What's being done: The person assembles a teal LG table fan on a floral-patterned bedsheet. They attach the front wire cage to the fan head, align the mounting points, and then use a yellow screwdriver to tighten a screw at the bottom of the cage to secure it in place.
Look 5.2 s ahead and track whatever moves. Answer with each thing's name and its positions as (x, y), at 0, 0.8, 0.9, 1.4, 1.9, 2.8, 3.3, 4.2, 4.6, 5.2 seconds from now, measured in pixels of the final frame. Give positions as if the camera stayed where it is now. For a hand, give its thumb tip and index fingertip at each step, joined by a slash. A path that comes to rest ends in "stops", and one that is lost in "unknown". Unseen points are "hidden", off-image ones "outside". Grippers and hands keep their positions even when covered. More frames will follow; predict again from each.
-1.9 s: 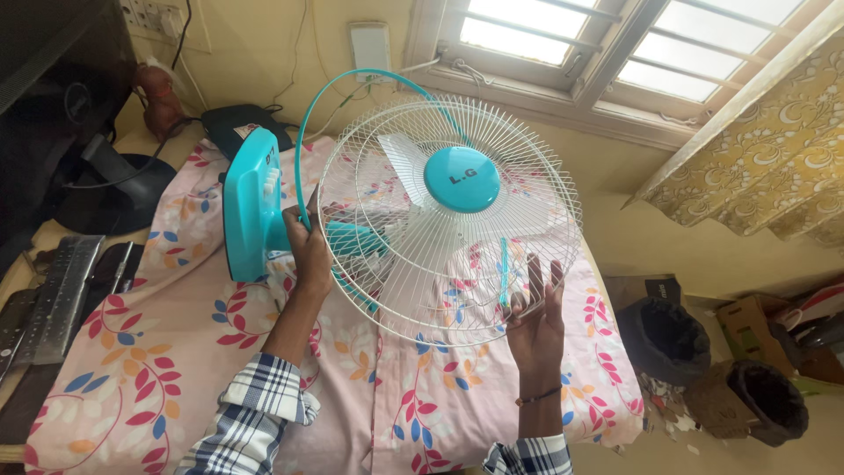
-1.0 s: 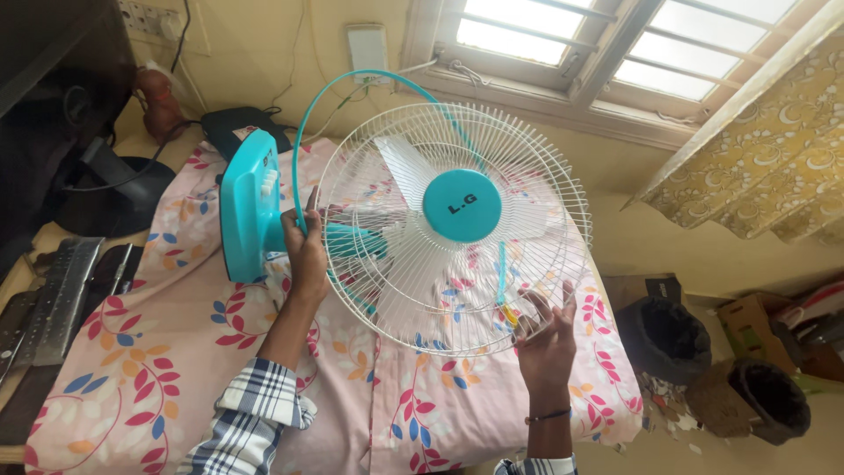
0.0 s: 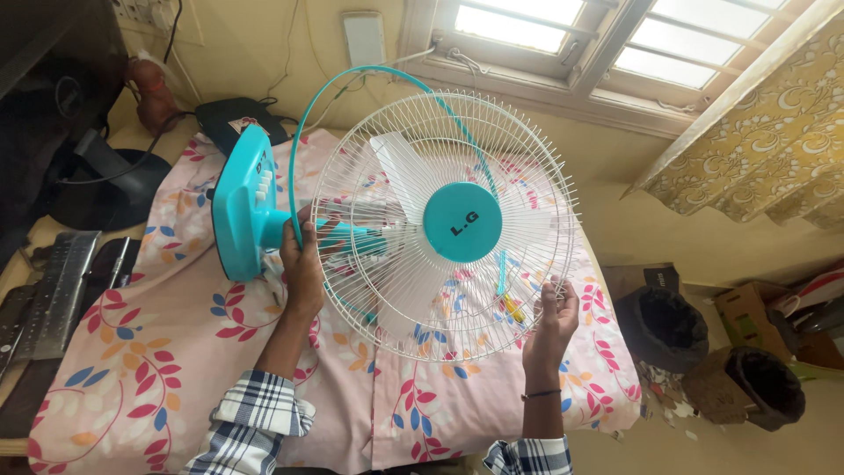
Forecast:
teal plastic rim ring: (393, 191) (399, 186) stops
right hand: (550, 288)/(562, 278) (557, 288)/(555, 285) (555, 288)/(552, 288) (565, 281)/(554, 275) (564, 282)/(558, 273) (552, 269)/(556, 252) (550, 280)/(553, 261) (544, 273)/(554, 254) (546, 271)/(553, 255) (552, 274)/(550, 255)

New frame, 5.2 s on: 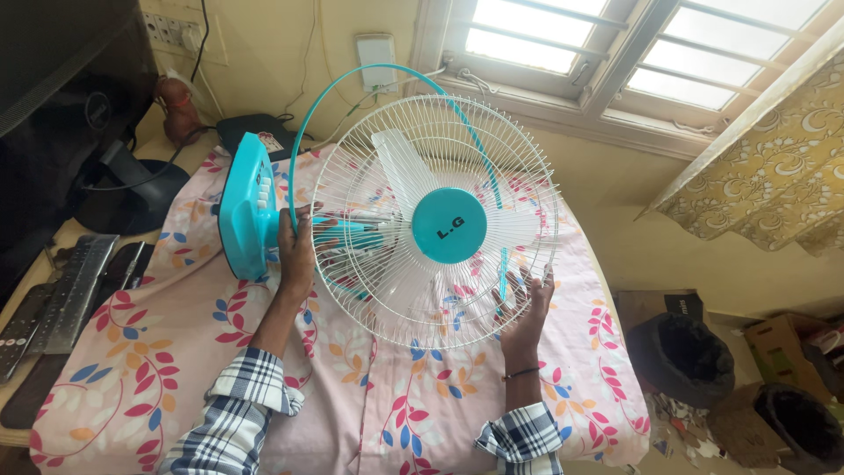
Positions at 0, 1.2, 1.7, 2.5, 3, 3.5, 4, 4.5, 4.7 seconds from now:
teal plastic rim ring: (396, 187) (396, 193) (397, 193) (392, 196) (396, 184) (392, 186) (463, 191) (405, 213) (439, 188)
left hand: (306, 217)/(313, 211) (305, 209)/(311, 198) (305, 215)/(311, 198) (301, 206)/(310, 195) (303, 191)/(312, 180) (298, 180)/(278, 160) (314, 181)/(314, 162) (304, 209)/(296, 190) (300, 210)/(307, 195)
right hand: (540, 281)/(541, 264) (537, 282)/(537, 266) (535, 281)/(545, 267) (534, 281)/(539, 268) (539, 284)/(540, 266) (535, 281)/(536, 274) (534, 285)/(538, 275) (535, 284)/(537, 276) (536, 285)/(540, 283)

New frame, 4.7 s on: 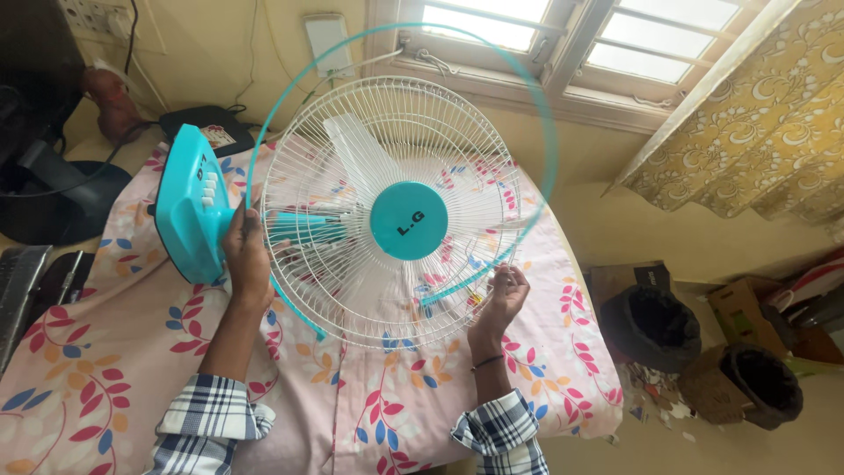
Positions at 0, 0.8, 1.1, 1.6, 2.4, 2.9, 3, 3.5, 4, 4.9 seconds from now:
white wire front fan grille with teal LG badge: (405, 219) (401, 216) (402, 216) (402, 210) (398, 204) stops
teal plastic rim ring: (400, 178) (404, 182) (409, 177) (414, 161) (415, 153) (405, 159) (399, 167) (411, 166) (408, 163) (400, 169)
right hand: (506, 271)/(510, 268) (515, 264)/(502, 255) (517, 262)/(502, 259) (522, 269)/(522, 248) (518, 271)/(526, 254) (513, 268)/(522, 247) (512, 272)/(517, 250) (513, 272)/(522, 254) (513, 269)/(518, 254) (505, 267)/(511, 249)

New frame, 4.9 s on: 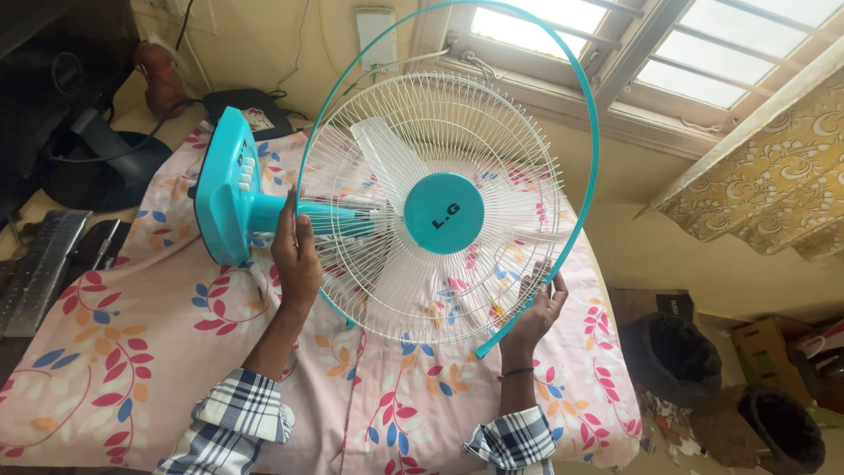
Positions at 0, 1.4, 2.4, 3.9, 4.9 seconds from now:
teal plastic rim ring: (447, 175) (433, 183) (429, 181) (419, 193) (424, 213)
left hand: (303, 216)/(295, 188) (302, 213)/(294, 192) (294, 215)/(289, 193) (291, 219)/(288, 199) (285, 227)/(286, 206)

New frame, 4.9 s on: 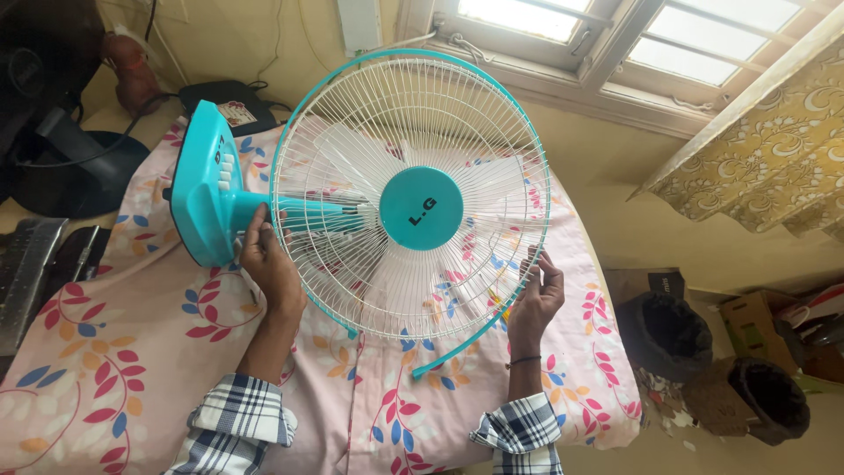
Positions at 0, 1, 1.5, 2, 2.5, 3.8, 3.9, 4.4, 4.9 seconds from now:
right hand: (535, 268)/(537, 261) (529, 272)/(538, 252) (527, 275)/(539, 247) (529, 277)/(552, 248) (527, 274)/(543, 246) stops

